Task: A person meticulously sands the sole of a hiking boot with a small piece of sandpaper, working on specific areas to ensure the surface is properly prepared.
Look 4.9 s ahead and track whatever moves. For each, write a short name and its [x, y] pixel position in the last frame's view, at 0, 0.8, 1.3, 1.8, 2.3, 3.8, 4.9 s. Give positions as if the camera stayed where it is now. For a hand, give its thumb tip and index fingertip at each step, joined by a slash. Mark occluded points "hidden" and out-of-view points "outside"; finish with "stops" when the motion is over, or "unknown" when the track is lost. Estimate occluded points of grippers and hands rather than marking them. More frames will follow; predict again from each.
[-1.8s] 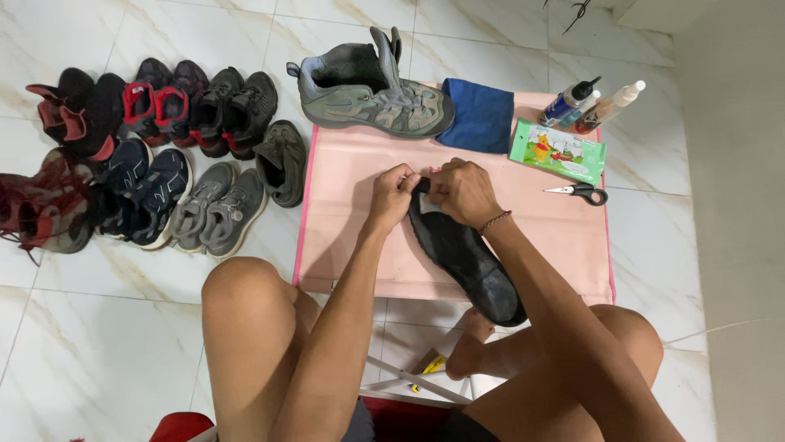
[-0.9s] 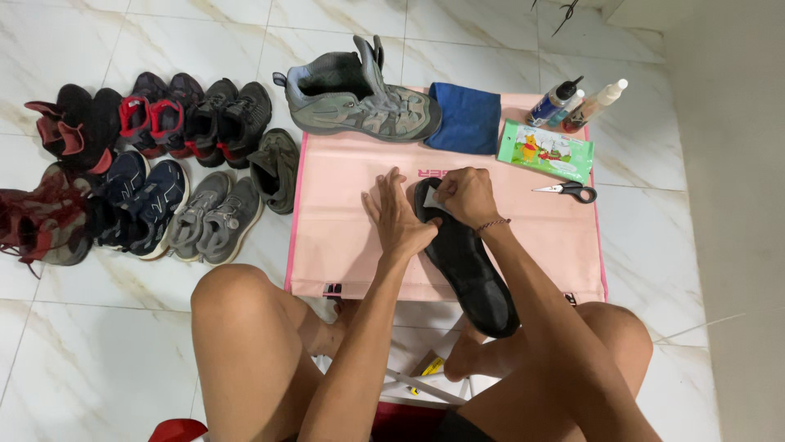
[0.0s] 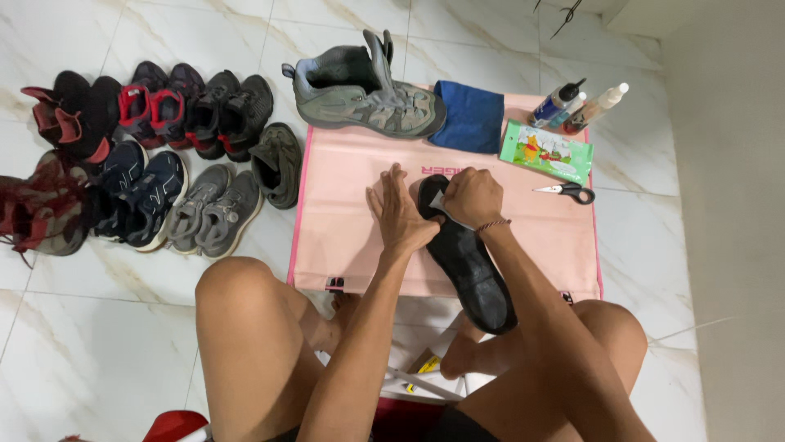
small piece of sandpaper: [440, 201] [440, 202] [542, 204] [493, 192] [455, 205] [444, 198] [440, 197]
left hand: [428, 227]/[408, 174] [429, 225]/[408, 176] [439, 218]/[410, 174] [439, 219]/[410, 174] stops
right hand: [455, 196]/[445, 196] [450, 198]/[445, 193] [533, 194]/[516, 153] [494, 184]/[503, 176] [452, 207]/[466, 199] [452, 197]/[456, 194] [443, 198]/[452, 192]

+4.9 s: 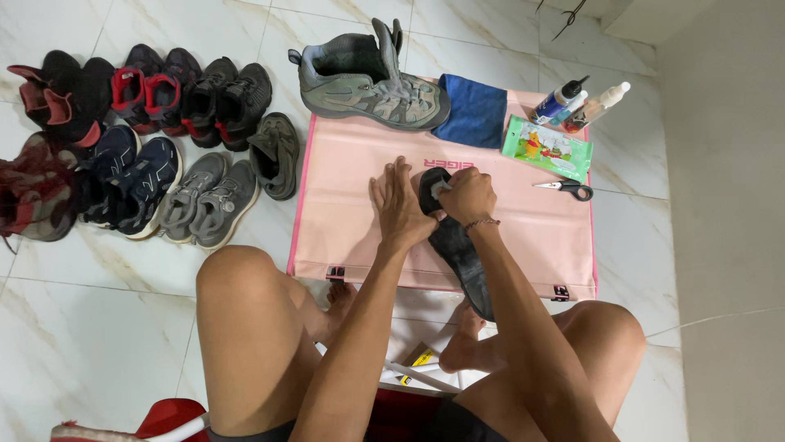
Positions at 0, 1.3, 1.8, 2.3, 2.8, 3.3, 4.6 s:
small piece of sandpaper: [440, 190] [441, 192] [440, 188] [438, 189] [441, 190] [442, 189] [480, 180]
right hand: [443, 192]/[452, 186] [442, 192]/[455, 187] [443, 188]/[450, 184] [442, 189]/[449, 187] [444, 190]/[450, 189] [448, 190]/[450, 186] [476, 180]/[483, 182]

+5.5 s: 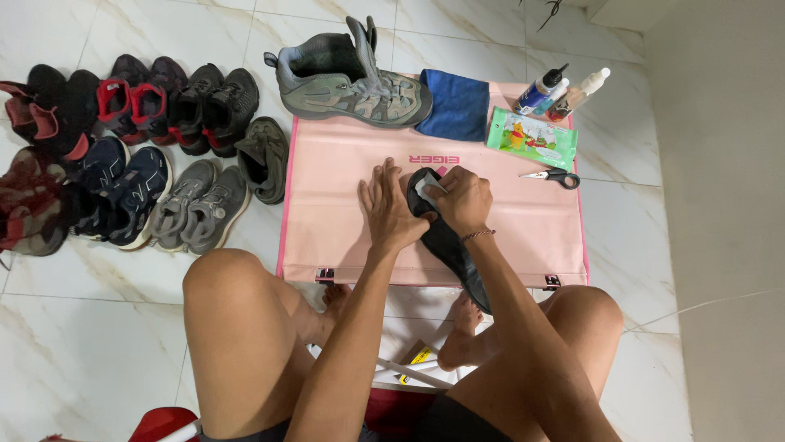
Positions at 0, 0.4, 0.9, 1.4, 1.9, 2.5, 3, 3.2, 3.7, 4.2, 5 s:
small piece of sandpaper: [428, 188] [422, 192] [434, 197] [431, 208] [427, 187] [430, 194] [433, 195] [431, 209] [430, 209] [438, 201] [438, 201]
right hand: [428, 192]/[441, 187] [426, 191]/[433, 188] [430, 192]/[438, 184] [424, 204]/[433, 196] [427, 187]/[437, 181] [430, 186]/[435, 183] [434, 188]/[438, 184] [425, 199]/[432, 194] [425, 194]/[433, 189] [429, 188]/[455, 175] [438, 179]/[459, 171]

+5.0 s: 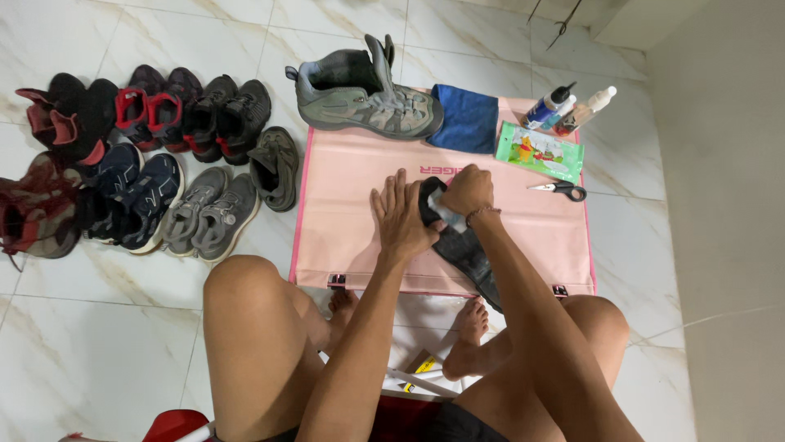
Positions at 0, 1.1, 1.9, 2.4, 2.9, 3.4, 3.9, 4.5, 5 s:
black detached shoe sole: [465, 248] [463, 249] [476, 245] [473, 245] [470, 245] [462, 222] [457, 190] [500, 188] [495, 191]
small piece of sandpaper: [446, 210] [437, 216] [493, 194] [506, 198] [505, 190] [507, 187] [489, 220] hidden hidden
left hand: [441, 229]/[421, 183] [438, 231]/[420, 184] [444, 224]/[419, 182] [444, 204]/[424, 188] [429, 195]/[425, 181] [431, 168]/[433, 143] [481, 132]/[484, 115] [486, 193]/[496, 124] [485, 135]/[483, 139]
right hand: [447, 189]/[467, 181] [431, 202]/[435, 197] [488, 183]/[499, 179] [502, 184]/[518, 186] [500, 176]/[514, 179] [508, 171]/[517, 170] [508, 155]/[485, 148] [534, 161]/[521, 161] [495, 183]/[517, 160]

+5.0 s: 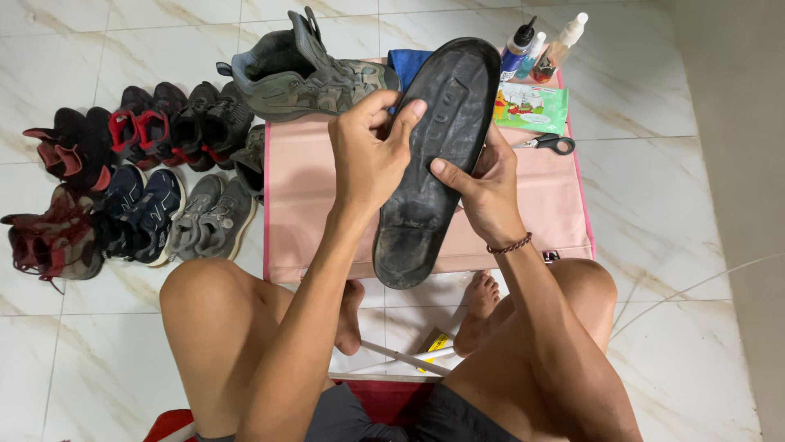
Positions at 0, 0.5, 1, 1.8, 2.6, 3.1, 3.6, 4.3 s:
black detached shoe sole: [435, 162] [447, 153] [444, 155] [449, 156] [448, 207] [433, 209] [423, 207] [410, 188]
left hand: [413, 102]/[413, 106] [410, 130]/[416, 113] [410, 128]/[422, 100] [407, 133]/[416, 109] [429, 176]/[433, 158] [422, 169]/[429, 151] [422, 157]/[427, 150] [373, 171]/[389, 159]
right hand: [430, 154]/[453, 124] [491, 114]/[475, 115] [469, 123]/[471, 116] [485, 128]/[479, 128] [449, 145]/[525, 87] [514, 112]/[494, 108] [482, 118]/[493, 116] [484, 144]/[476, 152]

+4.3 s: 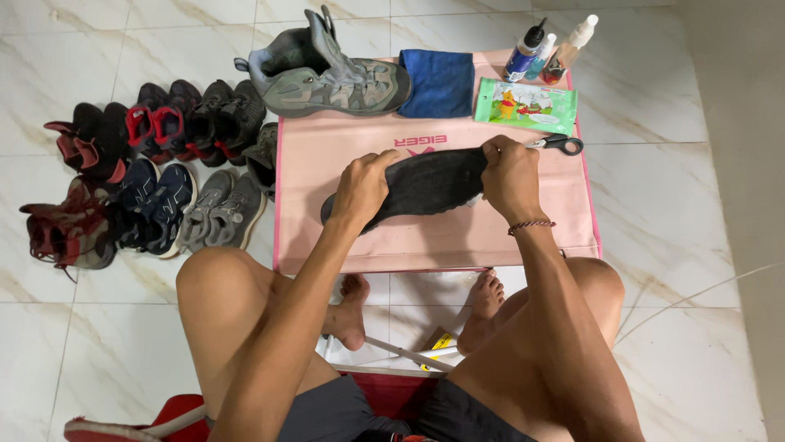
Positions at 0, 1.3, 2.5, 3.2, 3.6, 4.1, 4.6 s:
black detached shoe sole: [420, 184] [404, 202] [427, 199] [430, 195] stops
small piece of sandpaper: hidden [445, 156] [434, 159] [397, 190] [398, 203] [403, 185] [400, 200]
left hand: [384, 167]/[400, 155] [405, 233]/[370, 179] [392, 227]/[368, 166] [393, 222]/[357, 169] stops
right hand: [493, 142]/[486, 150] [455, 154]/[454, 153] [438, 155]/[432, 139] [406, 184]/[409, 183] [407, 198]/[407, 197] [411, 178]/[411, 179] [407, 195]/[410, 193]

